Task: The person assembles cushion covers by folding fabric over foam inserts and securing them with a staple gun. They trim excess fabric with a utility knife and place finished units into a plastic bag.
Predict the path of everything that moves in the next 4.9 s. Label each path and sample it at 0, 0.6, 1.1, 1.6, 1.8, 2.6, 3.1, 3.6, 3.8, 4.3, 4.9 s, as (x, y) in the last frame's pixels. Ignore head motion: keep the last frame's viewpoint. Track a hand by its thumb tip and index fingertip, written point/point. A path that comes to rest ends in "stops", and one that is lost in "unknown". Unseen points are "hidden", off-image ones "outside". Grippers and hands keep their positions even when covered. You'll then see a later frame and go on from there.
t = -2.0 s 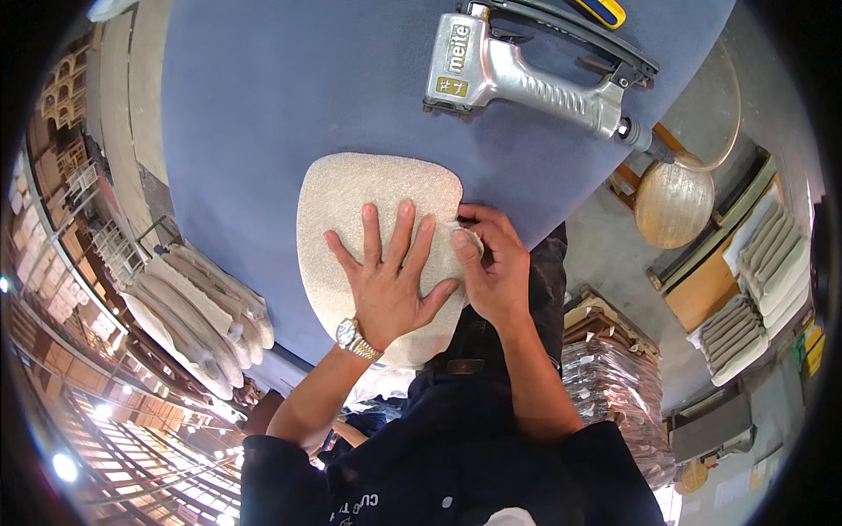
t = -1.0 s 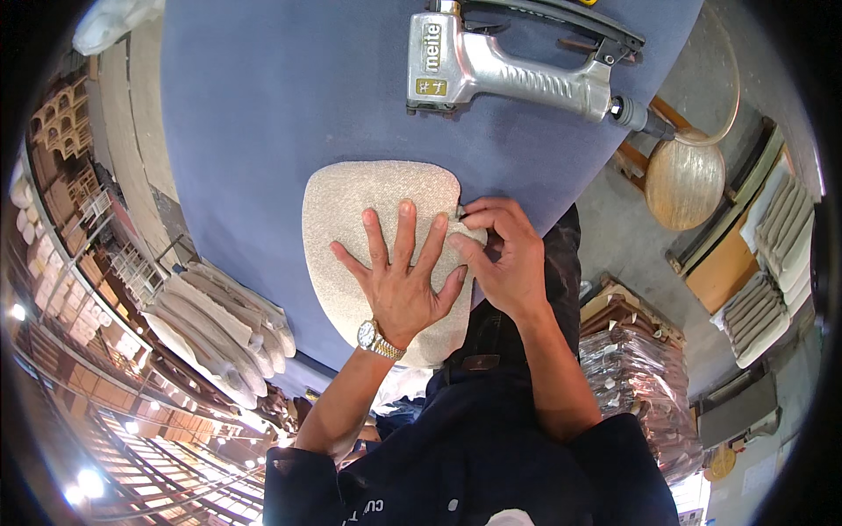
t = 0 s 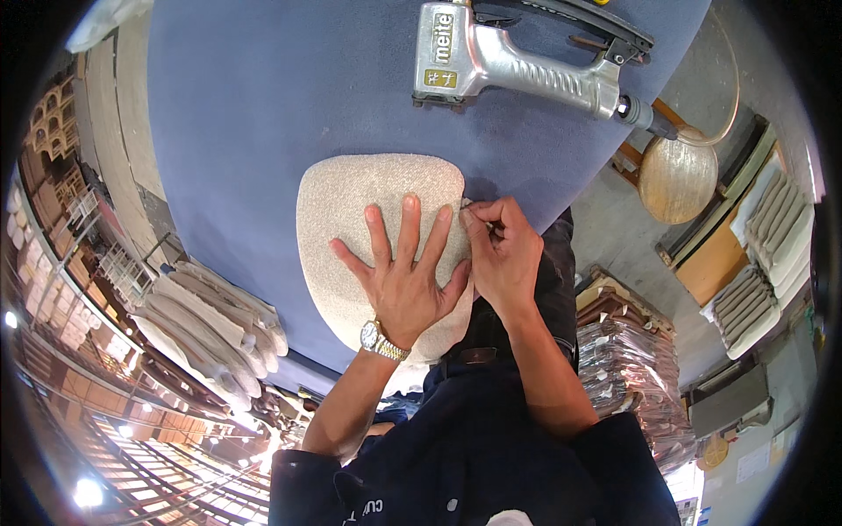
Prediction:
beige fabric-covered cushion: (383, 250) (400, 260) (416, 297) (421, 375) (422, 379) (446, 355) (432, 363) (422, 363) (430, 362) (435, 353) (434, 351)
silver pneumatic staple gun: (520, 63) (520, 63) (520, 63) (520, 63) (520, 63) (506, 40) (532, 396) (508, 415) (532, 395) (528, 407) (548, 387)
left hand: (461, 262)/(439, 208) (340, 221)/(293, 196) (347, 218)/(352, 191) (419, 317)/(387, 247) (431, 318)/(381, 251) (457, 303)/(390, 255) (471, 303)/(409, 261) (475, 318)/(412, 266) (484, 312)/(422, 263) (483, 308)/(410, 262) (509, 311)/(451, 256)
right hand: (467, 215)/(476, 218) (477, 202)/(486, 209) (467, 288)/(479, 292) (428, 309)/(445, 310) (431, 304)/(443, 306) (515, 72)/(485, 1) (545, 376)/(513, 327) (523, 392)/(495, 332) (546, 373)/(513, 321) (544, 386)/(509, 341) (555, 364)/(531, 322)

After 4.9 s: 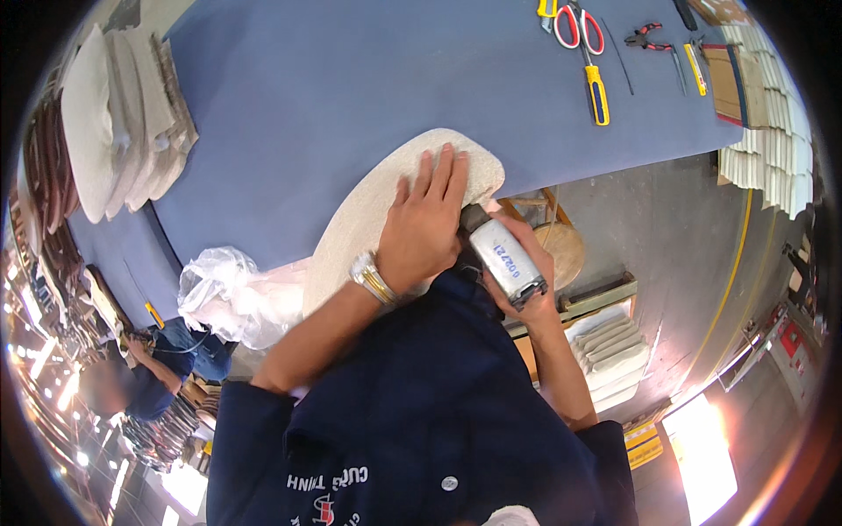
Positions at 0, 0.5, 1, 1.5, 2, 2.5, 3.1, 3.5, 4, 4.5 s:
beige fabric-covered cushion: (382, 226) (391, 243) (388, 222) (385, 230) (381, 232) (388, 215) (398, 216) (445, 218) (440, 199) (439, 199)
silver pneumatic staple gun: (503, 256) (502, 250) (503, 259) (498, 261) (492, 265) (476, 280) (468, 261) (558, 215) (550, 197) (550, 228)
left hand: (464, 218)/(464, 158) (448, 200)/(443, 149) (437, 220)/(425, 158) (432, 227)/(431, 158) (430, 231)/(435, 162) (433, 227)/(425, 169) (393, 237)/(394, 175) (502, 202)/(500, 152) (484, 144)/(484, 106) (489, 193)/(479, 128)
right hand: (487, 264)/(496, 218) (484, 258)/(496, 209) (492, 271)/(493, 214) (503, 280)/(488, 215) (488, 279)/(481, 222) (456, 299)/(466, 235) (446, 263)/(465, 212) (529, 223)/(556, 180) (521, 210)/(540, 166) (522, 233)/(544, 184)

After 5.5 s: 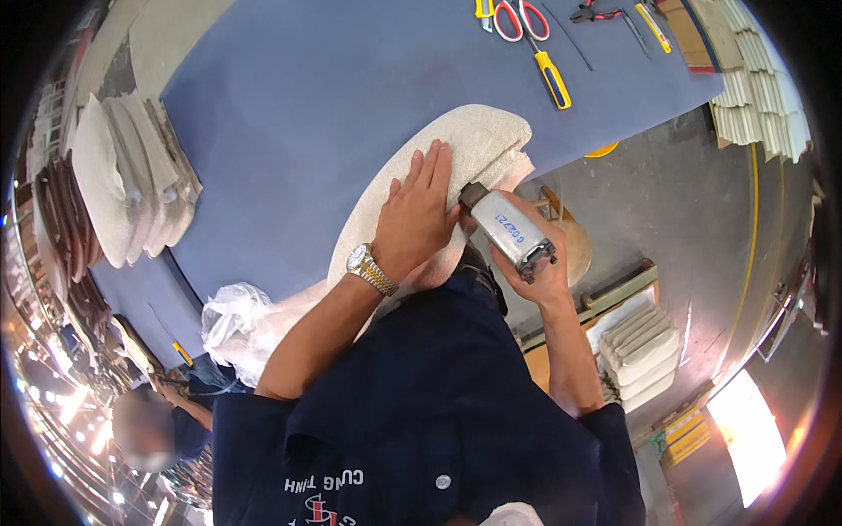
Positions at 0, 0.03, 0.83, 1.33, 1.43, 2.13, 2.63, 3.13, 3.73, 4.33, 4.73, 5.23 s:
beige fabric-covered cushion: (408, 210) (406, 207) (415, 194) (410, 194) (412, 193) (411, 196) (414, 203) (420, 197) (415, 189) (415, 191) (442, 175) (432, 177)
silver pneumatic staple gun: (507, 231) (506, 230) (486, 251) (485, 231) (481, 227) (481, 225) (484, 240) (482, 257) (472, 264) (470, 249) (477, 203) (496, 190)
left hand: (449, 208)/(443, 144) (448, 207)/(442, 143) (447, 206)/(437, 147) (448, 213)/(442, 147) (443, 224)/(435, 158) (414, 153)/(412, 127) (437, 226)/(421, 165) (430, 228)/(417, 164) (427, 234)/(416, 167) (428, 220)/(419, 165) (436, 187)/(437, 130) (422, 140)/(420, 116)
right hand: (492, 253)/(499, 198) (492, 254)/(498, 199) (478, 279)/(486, 216) (471, 253)/(482, 203) (469, 249)/(479, 202) (467, 244)/(478, 201) (472, 259)/(484, 207) (471, 275)/(478, 219) (464, 285)/(472, 229) (461, 268)/(468, 221) (471, 225)/(481, 173) (485, 211)/(491, 165)

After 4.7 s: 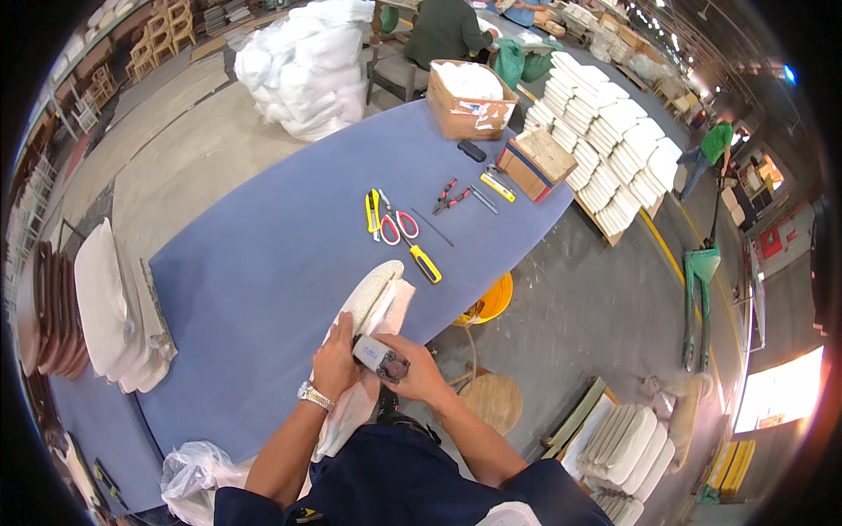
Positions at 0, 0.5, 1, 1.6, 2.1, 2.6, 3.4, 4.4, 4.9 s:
silver pneumatic staple gun: (380, 358) (391, 347) (388, 347) (391, 355) (388, 356) (388, 356) (388, 356) (385, 358) (386, 374)
left hand: (355, 358)/(349, 318) (343, 330)/(342, 316) (366, 370)/(340, 329) (367, 371)/(343, 330) (365, 369)/(342, 330) (362, 370)/(340, 331) (362, 386)/(343, 340) (363, 382)/(346, 338) (357, 366)/(343, 327)
right hand: (381, 375)/(378, 337) (390, 366)/(386, 333) (388, 371)/(383, 336) (393, 375)/(389, 337) (388, 379)/(387, 340) (395, 388)/(392, 345) (392, 397)/(384, 352) (383, 393)/(380, 358) (380, 392)/(379, 352)

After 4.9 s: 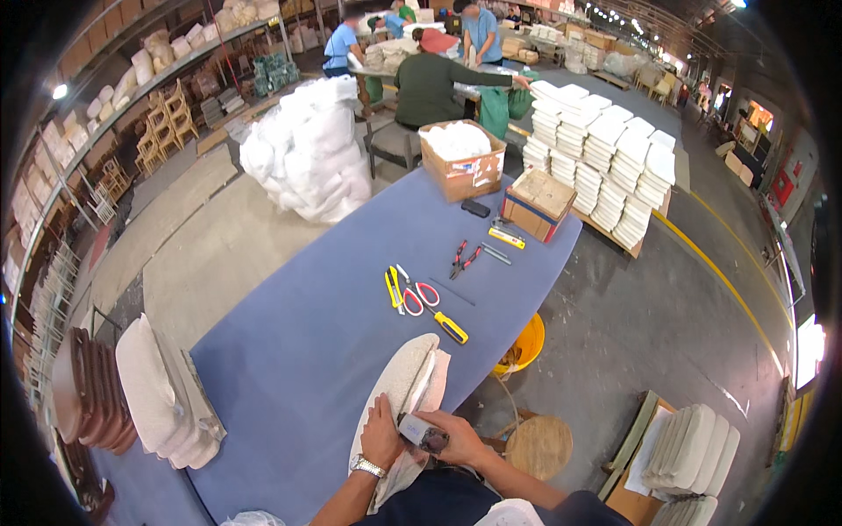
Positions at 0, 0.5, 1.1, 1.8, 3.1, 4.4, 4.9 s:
beige fabric-covered cushion: (397, 414) (323, 403) (306, 407) (327, 407) (302, 407) (329, 416) (329, 416)
silver pneumatic staple gun: (422, 433) (419, 427) (384, 391) stops
beige cushion with loose fabric edges: (147, 384) (147, 384) (147, 384) (147, 384) (147, 384) (145, 391) (127, 380)
left hand: (400, 430)/(382, 397) (310, 418)/(296, 393) (306, 405)/(279, 387) (346, 407)/(315, 381) (295, 410)/(275, 387) (184, 445)/(159, 424) (148, 411)/(128, 393)
right hand: (423, 450)/(416, 414) (418, 431)/(421, 399) (382, 397)/(368, 379) (436, 489)/(443, 477) (428, 467)/(433, 463) (450, 376)/(445, 367) (443, 420)/(441, 410)

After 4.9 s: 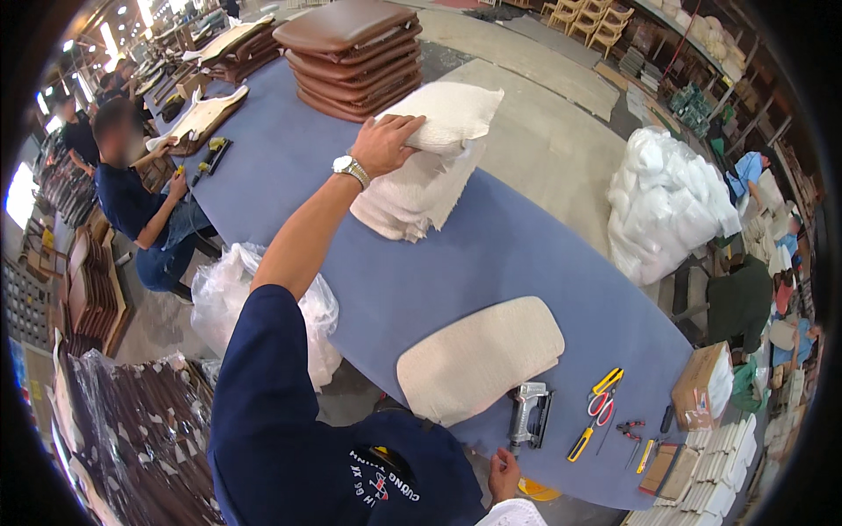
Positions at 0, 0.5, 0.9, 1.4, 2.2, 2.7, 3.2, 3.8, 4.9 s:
beige fabric-covered cushion: (480, 358) (480, 358) (480, 358) (480, 358) (480, 358) (480, 358) (490, 347) (494, 366) (471, 327)
beige cushion with loose fabric edges: (441, 116) (431, 97) (436, 134) (436, 141) (443, 146) stops
left hand: (413, 151)/(422, 118) (418, 119)/(417, 88) (367, 173)/(387, 146) (363, 186)/(382, 159) (390, 275)/(396, 250) (409, 345)/(407, 347) (439, 343)/(427, 338) (460, 412)/(476, 399) (414, 298)/(409, 295)
right hand: (494, 458)/(500, 451) (466, 442)/(474, 435) (474, 421)/(482, 414) unknown

